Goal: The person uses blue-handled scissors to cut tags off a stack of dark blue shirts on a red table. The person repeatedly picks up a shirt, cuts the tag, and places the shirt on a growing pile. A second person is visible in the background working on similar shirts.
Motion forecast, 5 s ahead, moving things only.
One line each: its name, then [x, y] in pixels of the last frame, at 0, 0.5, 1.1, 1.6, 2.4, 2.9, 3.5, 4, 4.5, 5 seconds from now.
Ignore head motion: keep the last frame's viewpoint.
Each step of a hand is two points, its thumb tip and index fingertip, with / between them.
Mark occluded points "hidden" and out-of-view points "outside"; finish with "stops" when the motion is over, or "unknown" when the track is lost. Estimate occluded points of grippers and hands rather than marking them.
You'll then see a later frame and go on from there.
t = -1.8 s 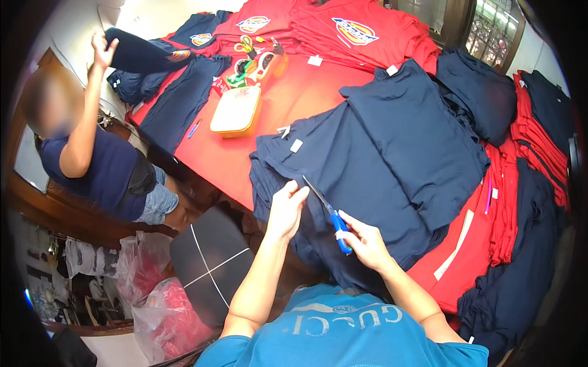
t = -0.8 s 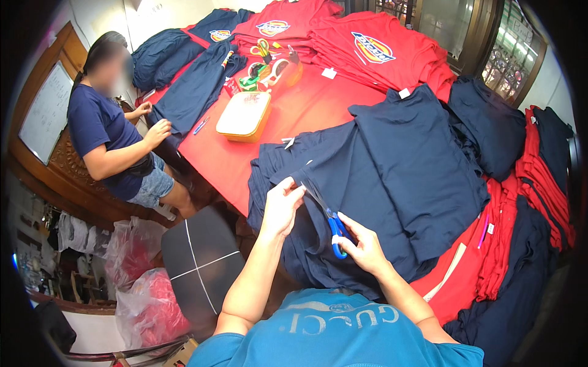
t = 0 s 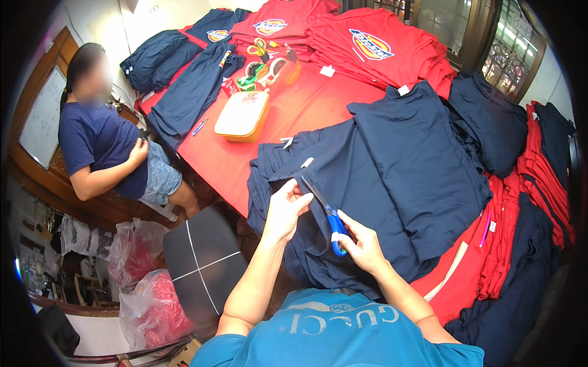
blue-handled scissors: [332, 216] [331, 214] [331, 214] [334, 210] [332, 208] [363, 257] [389, 231] [478, 267] [363, 315] [366, 327]
dark blue shirt: [354, 202] [354, 201] [354, 201] [356, 199] [356, 196] [353, 210] [351, 200] [430, 170] stops
dark blue shirt: hidden hidden hidden hidden hidden hidden [344, 275] [356, 229] [353, 234] [360, 243]
left hand: [312, 196]/[310, 179] [315, 200]/[312, 180] [309, 190]/[310, 180] [302, 187]/[304, 176] [307, 193]/[302, 185] [311, 213]/[308, 200] [308, 300]/[309, 293] [325, 279]/[323, 280] [322, 275]/[321, 278] [343, 308]/[342, 306]
right hand: [337, 238]/[340, 213] [337, 235]/[341, 207] [339, 236]/[341, 209] [341, 230]/[342, 206] [341, 227]/[337, 207] [361, 283]/[369, 252] [386, 234]/[389, 205] [471, 271]/[485, 261] [358, 331]/[365, 312] [366, 343]/[374, 322]

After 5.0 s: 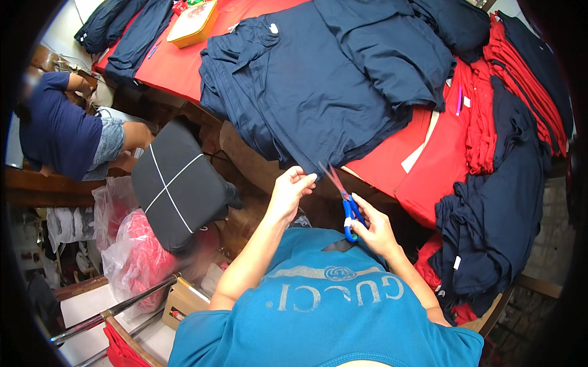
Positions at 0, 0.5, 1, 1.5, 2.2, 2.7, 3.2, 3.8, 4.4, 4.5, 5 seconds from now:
blue-handled scissors: [346, 201] [338, 193] [336, 190] [333, 182] [333, 192] [339, 194] [335, 194] [337, 194] [330, 184] [330, 178] [325, 173]
dark blue shirt: [317, 96] [313, 94] [313, 90] [313, 88] [312, 85] [311, 84] [311, 84] [309, 83] [312, 86] stops
left hand: [314, 175]/[313, 175] [306, 162]/[309, 150] [309, 160]/[310, 147] [309, 160]/[311, 149] [301, 155]/[304, 135] [304, 151]/[304, 147] [305, 156]/[307, 138] [308, 156]/[311, 140] [312, 166]/[311, 142] [313, 167]/[312, 141] [301, 142]/[302, 126]
right hand: [352, 222]/[355, 194] [344, 217]/[348, 185] [345, 213]/[343, 186] [342, 204]/[339, 180] [339, 219]/[346, 186] [344, 218]/[346, 190] [341, 220]/[348, 189] [345, 219]/[345, 191] [337, 211]/[342, 178] [336, 203]/[341, 171] [331, 196]/[334, 167]

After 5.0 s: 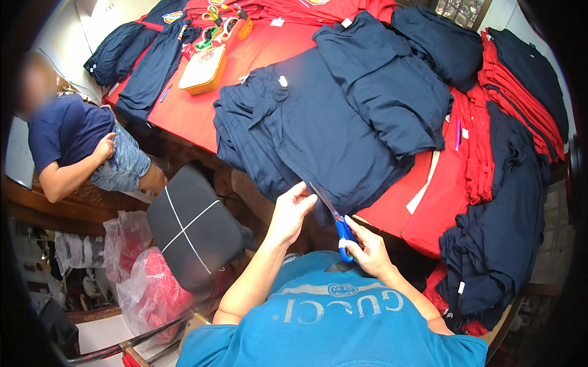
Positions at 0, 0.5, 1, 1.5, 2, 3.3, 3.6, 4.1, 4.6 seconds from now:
blue-handled scissors: [339, 223] [335, 208] [327, 195] [320, 187] [313, 179] [311, 157] [306, 147] [305, 140] [298, 132]
dark blue shirt: [326, 142] [325, 139] [322, 134] [318, 131] [315, 130] [322, 124] [317, 118] [313, 112] [309, 105]
left hand: [317, 198]/[317, 182] [309, 181]/[310, 168] [299, 167]/[300, 154] [293, 160]/[294, 147] [294, 159]/[295, 146] [286, 132]/[286, 117] [286, 130]/[286, 114] [281, 122]/[281, 108] [276, 116]/[274, 103]
right hand: [344, 243]/[347, 216] [342, 228]/[342, 204] [333, 216]/[335, 192] [324, 209]/[327, 188] [317, 198]/[320, 178] [317, 172]/[318, 154] [313, 163]/[314, 146] [314, 155]/[312, 137] [307, 152]/[305, 127]

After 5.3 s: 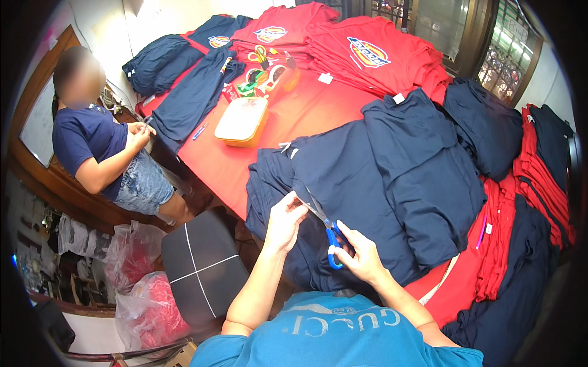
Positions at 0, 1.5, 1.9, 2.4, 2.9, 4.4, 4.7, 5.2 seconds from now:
blue-handled scissors: [330, 229] [333, 215] [334, 216] [334, 214] [336, 212] [459, 291] [446, 303] [449, 305]
dark blue shirt: [349, 204] [352, 201] [353, 200] [353, 199] [353, 198] [345, 220] [344, 218] [359, 188]
left hand: [307, 205]/[309, 192] [316, 206]/[316, 186] [313, 196]/[315, 180] [312, 190]/[313, 178] [312, 189]/[314, 180] [299, 212]/[274, 186] [272, 241]/[261, 223] [321, 294]/[315, 283]
right hand: [334, 251]/[340, 222] [338, 237]/[342, 211] [340, 237]/[342, 214] [339, 236]/[342, 210] [340, 234]/[344, 208] [455, 300]/[464, 292] [433, 308]/[442, 297] [406, 216]/[406, 215]

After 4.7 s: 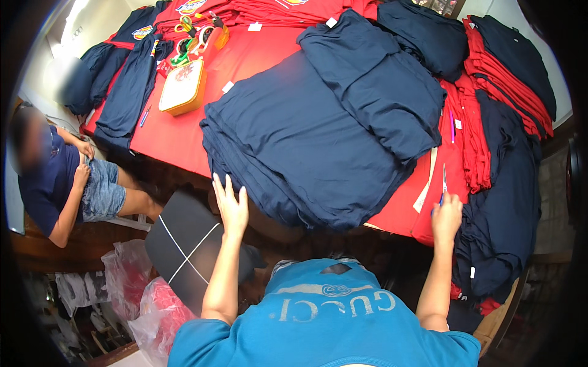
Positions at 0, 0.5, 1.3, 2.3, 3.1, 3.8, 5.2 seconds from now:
blue-handled scissors: [444, 193] [449, 189] [439, 195] [335, 212] [360, 238] [359, 237] [341, 190]
dark blue shirt: [308, 142] [313, 107] [378, 84] stops
dark blue shirt: hidden [327, 189] [316, 149] [312, 150] [311, 155] [322, 163] [307, 148]
left hand: [245, 190]/[228, 177] [314, 225]/[303, 217] [306, 213]/[293, 218] [237, 156]/[233, 157] [324, 234]/[318, 238] [304, 215]/[312, 216] [274, 157]/[266, 165]
right hand: [432, 207]/[436, 194] [369, 108]/[369, 110] [437, 208]/[446, 197] [330, 233]/[338, 212] [365, 264]/[365, 245] [363, 264]/[364, 240] [345, 211]/[342, 189]

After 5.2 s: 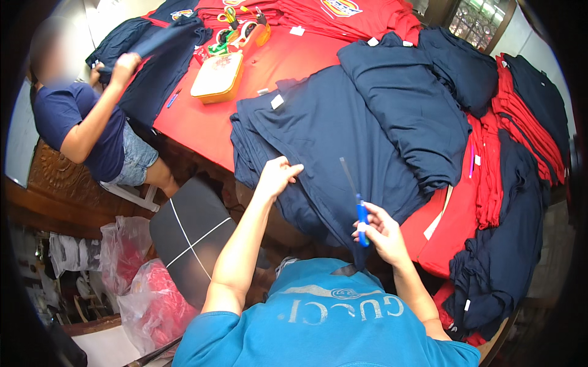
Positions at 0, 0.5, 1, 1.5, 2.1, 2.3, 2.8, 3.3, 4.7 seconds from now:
blue-handled scissors: [360, 207] [341, 199] [339, 190] [332, 182] [328, 177] [329, 176] [327, 171] [325, 161] [335, 139]
dark blue shirt: [335, 161] [338, 154] [340, 151] [337, 143] [335, 139] [334, 138] [336, 137] [336, 133] [345, 140]
left hand: [302, 164]/[292, 170] [305, 174]/[305, 165] [312, 169]/[309, 158] [313, 168]/[312, 151] [309, 161]/[306, 145] [306, 156]/[303, 142] [300, 149]/[300, 140] [299, 142]/[298, 132] [295, 136]/[289, 124]
right hand: [362, 228]/[363, 207] [350, 220]/[353, 194] [350, 209]/[348, 186] [342, 201]/[341, 179] [338, 195]/[336, 172] [340, 194]/[335, 177] [337, 189]/[333, 171] [335, 179]/[331, 160] [334, 161]/[338, 137]

